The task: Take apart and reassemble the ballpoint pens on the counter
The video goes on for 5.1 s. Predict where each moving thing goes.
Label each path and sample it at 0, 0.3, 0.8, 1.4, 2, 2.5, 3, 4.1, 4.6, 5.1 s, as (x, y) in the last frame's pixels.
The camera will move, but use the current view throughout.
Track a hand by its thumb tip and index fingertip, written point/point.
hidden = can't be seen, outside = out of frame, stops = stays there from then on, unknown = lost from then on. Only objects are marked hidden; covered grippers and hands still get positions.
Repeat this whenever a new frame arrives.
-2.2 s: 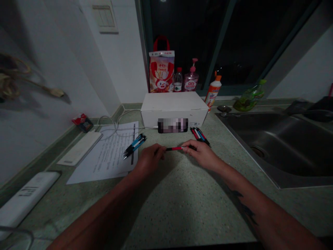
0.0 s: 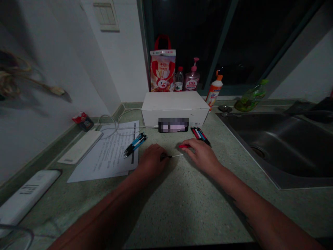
red ballpoint pen barrel: (185, 147) (183, 147) (180, 149) (177, 153) (175, 154) stops
black pen grip section with tip: (168, 157) (168, 159) (169, 164) (169, 164) (168, 164) (168, 155) (163, 151) hidden hidden (177, 152)
thin white ink refill: (177, 156) (179, 162) (179, 162) (179, 162) (176, 162) (175, 154) (173, 150) (173, 161) stops
left hand: (168, 157)/(168, 156) (176, 156)/(176, 154) (168, 154)/(170, 154) (170, 158)/(171, 158) (170, 162)/(170, 161) (166, 157)/(168, 156) (165, 153)/(166, 153) (165, 155)/(168, 154) (172, 158)/(172, 156) (169, 154)/(172, 156)
right hand: (182, 148)/(180, 147) (178, 153)/(172, 153) (177, 150)/(176, 149) (179, 154)/(178, 153) (177, 154)/(175, 154) (178, 154)/(177, 155) (183, 151)/(177, 151) (181, 160)/(180, 161) (175, 160)/(173, 158) (177, 155)/(177, 151)

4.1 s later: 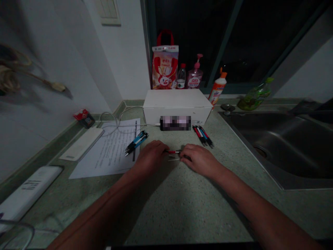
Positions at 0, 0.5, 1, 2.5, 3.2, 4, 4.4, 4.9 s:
black pen grip section with tip: hidden hidden (179, 151) (181, 164) (179, 153) (178, 151) stops
left hand: (166, 153)/(169, 152) (173, 156)/(174, 154) (170, 152)/(174, 154) (161, 155)/(165, 157) (171, 154)/(172, 155) stops
right hand: (182, 159)/(181, 160) (176, 158)/(175, 156) (179, 153)/(179, 150) (177, 167)/(174, 163) (178, 157)/(179, 155) (179, 153)/(177, 152) (179, 152)/(177, 150) (180, 152)/(178, 154)

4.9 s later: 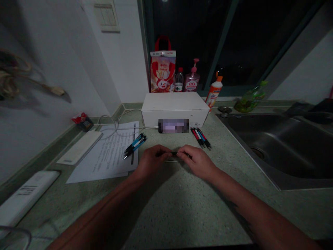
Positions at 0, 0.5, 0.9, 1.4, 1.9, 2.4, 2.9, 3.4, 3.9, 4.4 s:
red ballpoint pen barrel: (173, 154) (173, 154) (173, 154) (173, 154) (174, 154) (175, 153) (174, 156) (174, 156) (182, 149) (192, 142)
black pen grip section with tip: (174, 153) (181, 170) stops
thin white ink refill: (174, 161) (174, 161) (174, 161) (174, 161) (174, 161) (174, 161) (174, 161) (174, 161) (178, 162) (177, 150)
left hand: (169, 154)/(170, 155) (172, 166)/(174, 167) (168, 159)/(168, 161) (166, 160)/(166, 163) (166, 157)/(168, 158) (163, 156)/(163, 159) (161, 155)/(162, 158) (164, 155)/(166, 157) (167, 161)/(168, 163) (163, 150)/(166, 153)
right hand: (178, 154)/(176, 156) (183, 160)/(181, 162) (184, 159)/(185, 162) (186, 159)/(186, 162) (179, 157)/(179, 155) (180, 155)/(179, 154) (181, 156)/(179, 156) (178, 158)/(176, 157) (181, 152)/(180, 151) (192, 143)/(191, 143)

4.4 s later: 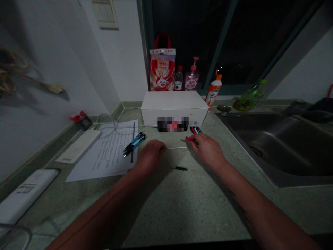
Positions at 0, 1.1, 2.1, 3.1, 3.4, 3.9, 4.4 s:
red ballpoint pen barrel: (191, 140) (182, 145) (183, 144) (182, 151) stops
black pen grip section with tip: (180, 168) (180, 168) (165, 142) (171, 150) stops
left hand: (162, 149)/(165, 151) (173, 160)/(175, 156) (159, 144)/(161, 146) (165, 152)/(167, 151) stops
right hand: (191, 141)/(191, 141) (182, 147)/(178, 145) (184, 146)/(179, 145) (179, 152)/(176, 152) (179, 153)/(178, 153) (178, 153)/(176, 157) (178, 153)/(176, 153)

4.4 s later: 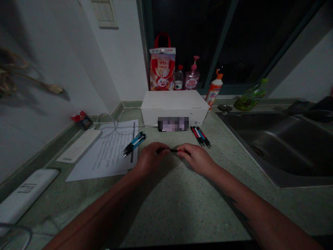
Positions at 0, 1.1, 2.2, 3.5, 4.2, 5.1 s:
black pen grip section with tip: (172, 150) (169, 150) (166, 147) (166, 150) (168, 148) (169, 148)

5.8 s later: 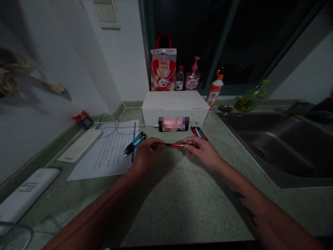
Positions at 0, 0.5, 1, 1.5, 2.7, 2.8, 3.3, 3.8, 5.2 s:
red ballpoint pen barrel: (177, 145) (183, 149) (183, 149) (192, 133) (196, 133) stops
black pen grip section with tip: (168, 144) (178, 161) (178, 161) (195, 148) hidden hidden (202, 143) stops
blue ballpoint pen: (136, 145) (136, 145) (136, 145) (136, 145) (143, 145) (147, 145) (176, 150) stops
left hand: (163, 146)/(164, 146) (179, 169)/(176, 169) (178, 169)/(176, 168) (175, 162)/(175, 159) (138, 144)/(139, 144) (143, 145)/(144, 145) (168, 154)/(171, 151) (167, 152)/(167, 158) (169, 153)/(169, 151)
right hand: (184, 145)/(182, 144) (185, 140)/(187, 138) (185, 140)/(188, 136) (192, 139)/(191, 137) (196, 139)/(196, 137) (193, 140)/(192, 138) (179, 152)/(177, 153) stops

